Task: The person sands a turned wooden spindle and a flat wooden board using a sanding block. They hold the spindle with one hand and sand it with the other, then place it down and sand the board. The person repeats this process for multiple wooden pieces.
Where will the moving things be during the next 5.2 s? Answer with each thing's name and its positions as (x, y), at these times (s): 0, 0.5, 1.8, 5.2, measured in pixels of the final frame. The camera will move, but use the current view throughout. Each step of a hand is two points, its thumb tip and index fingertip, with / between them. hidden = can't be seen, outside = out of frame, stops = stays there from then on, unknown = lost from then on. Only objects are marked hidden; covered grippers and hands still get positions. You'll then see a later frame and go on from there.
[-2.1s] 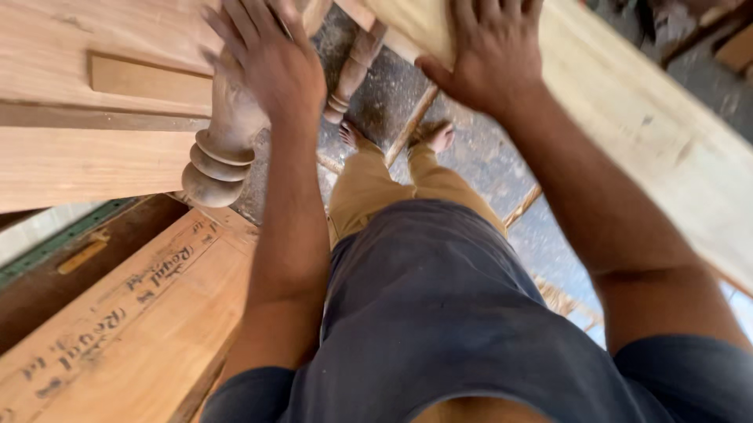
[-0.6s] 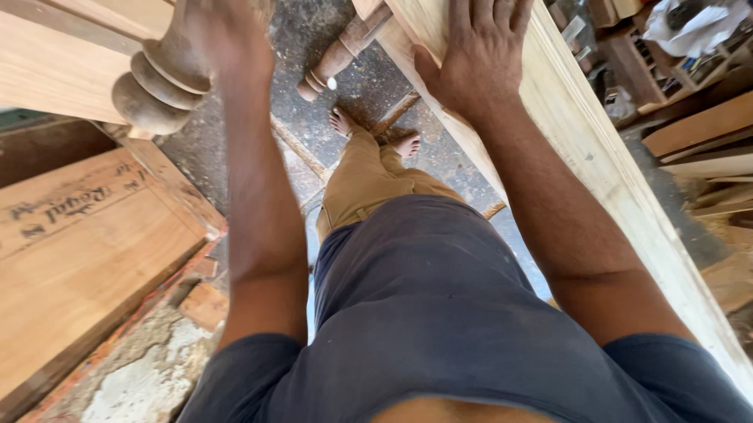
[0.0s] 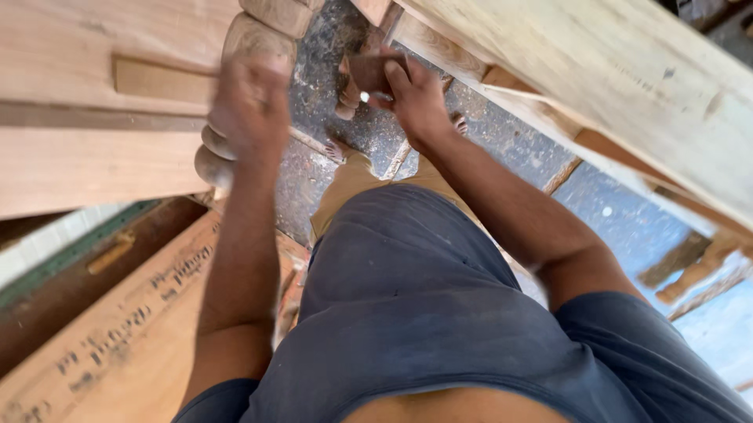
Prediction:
dark brown folded sandpaper: (374, 73) (345, 25) (240, 14) (334, 43)
right hand: (388, 67)/(373, 58) (358, 17)/(345, 13) (310, 31)/(282, 16) outside

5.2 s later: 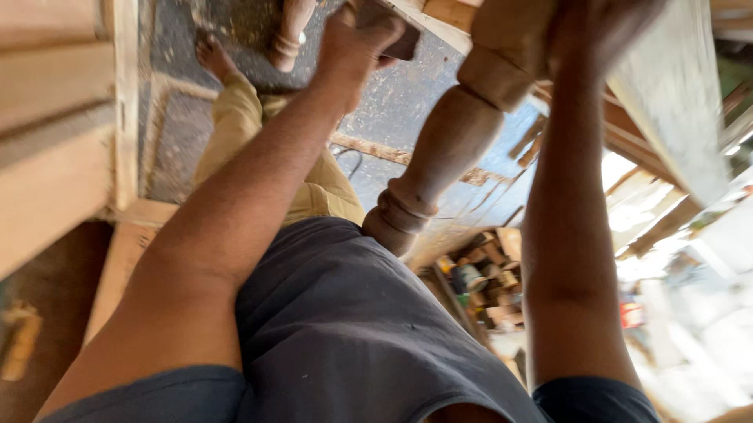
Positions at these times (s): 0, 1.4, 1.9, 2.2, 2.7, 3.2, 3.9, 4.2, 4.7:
dark brown folded sandpaper: (391, 31) hidden (410, 56) (371, 85) (343, 110) (310, 94) outside hidden hidden
left hand: (395, 22)/(384, 8) (482, 16)/(494, 50) (415, 7)/outside (362, 63)/(357, 40) (344, 78)/(340, 69) (313, 72)/(305, 56) (376, 75)/(383, 80) (412, 139)/(403, 139) (373, 199)/(363, 183)

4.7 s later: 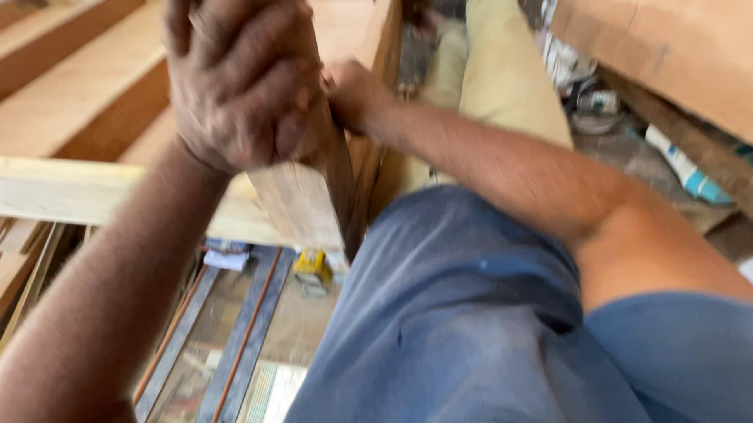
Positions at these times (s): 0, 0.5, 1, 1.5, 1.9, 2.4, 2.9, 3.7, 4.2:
dark brown folded sandpaper: hidden hidden (349, 57) (318, 119) (361, 85) hidden hidden (303, 123) hidden
left hand: (301, 99)/(307, 77) (317, 48)/(321, 29) (298, 71)/(299, 51) (290, 98)/(285, 68) (284, 97)/(284, 64) (295, 97)/(292, 69) (302, 103)/(304, 69) (282, 119)/(278, 92) (286, 120)/(290, 85)
right hand: (307, 101)/(316, 115) (329, 61)/(337, 86) (330, 27)/(334, 44) (306, 83)/(313, 108) (348, 43)/(345, 72) (296, 63)/(310, 108) (293, 57)/(298, 96) (300, 85)/(311, 128) (286, 81)/(305, 106)

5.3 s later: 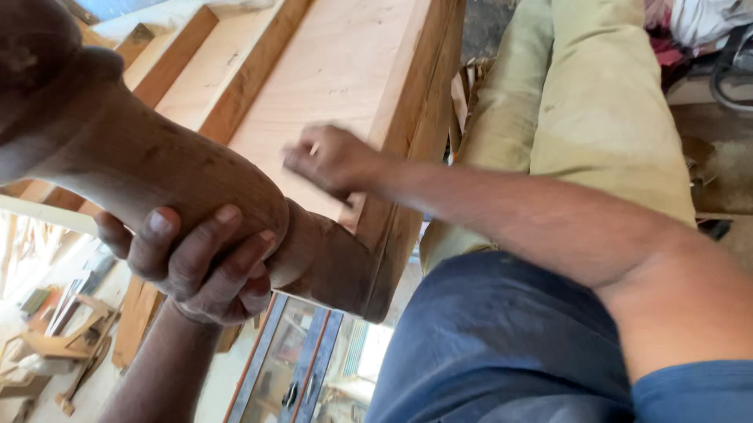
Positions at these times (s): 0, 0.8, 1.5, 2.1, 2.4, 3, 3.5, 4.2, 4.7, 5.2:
dark brown folded sandpaper: (318, 180) (319, 219) (337, 190) (410, 189) (407, 215) (405, 239) (411, 190) (357, 182) (351, 190) (345, 198)
left hand: (261, 283)/(270, 240) (260, 299)/(263, 246) (262, 245)/(271, 201) (392, 245)/(334, 208) (409, 254)/(404, 236) (403, 260)/(411, 237) (408, 245)/(391, 229) (305, 238)/(299, 188) (303, 256)/(302, 207) (306, 262)/(304, 217)
right hand: (279, 146)/(297, 147) (354, 254)/(318, 206) (344, 208)/(320, 184) (419, 221)/(405, 149) (434, 243)/(419, 195) (472, 252)/(423, 221) (416, 140)/(411, 149) (324, 161)/(340, 178) (309, 169)/(328, 177) (321, 181)/(341, 190)

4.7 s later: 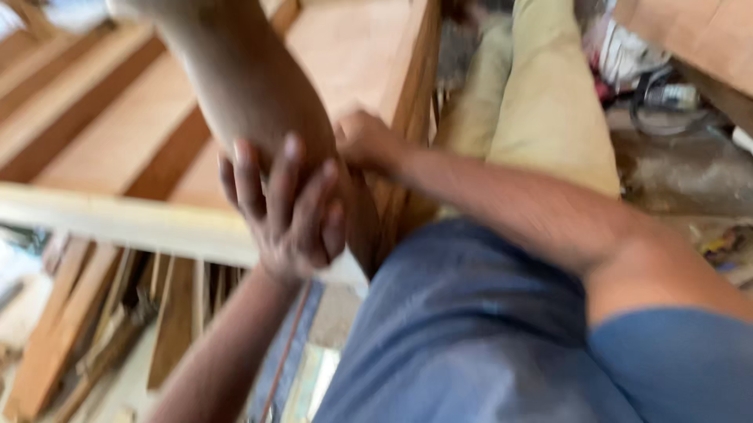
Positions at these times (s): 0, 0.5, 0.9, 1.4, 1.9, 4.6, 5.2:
dark brown folded sandpaper: (359, 167) (351, 176) (345, 183) (342, 190) (338, 196) (347, 139) hidden
left hand: (332, 206)/(333, 163) (335, 212)/(332, 173) (324, 221)/(317, 179) (321, 226)/(315, 185) (313, 232)/(307, 189) unknown
right hand: (322, 145)/(337, 156) (331, 159)/(346, 170) (326, 165)/(341, 182) (322, 163)/(338, 182) (302, 176)/(316, 190) (318, 120)/(325, 147) (326, 181)/(339, 191)

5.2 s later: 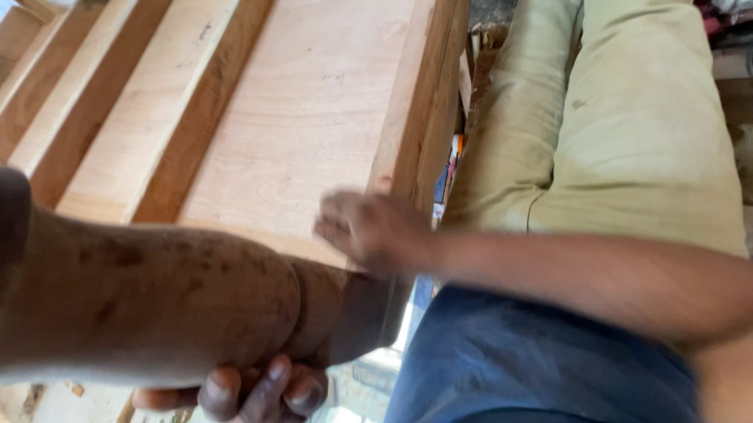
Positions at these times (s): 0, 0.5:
left hand: (302, 396)/(256, 412) (317, 379)/(269, 404)
right hand: (322, 237)/(342, 236) (342, 200)/(360, 185)

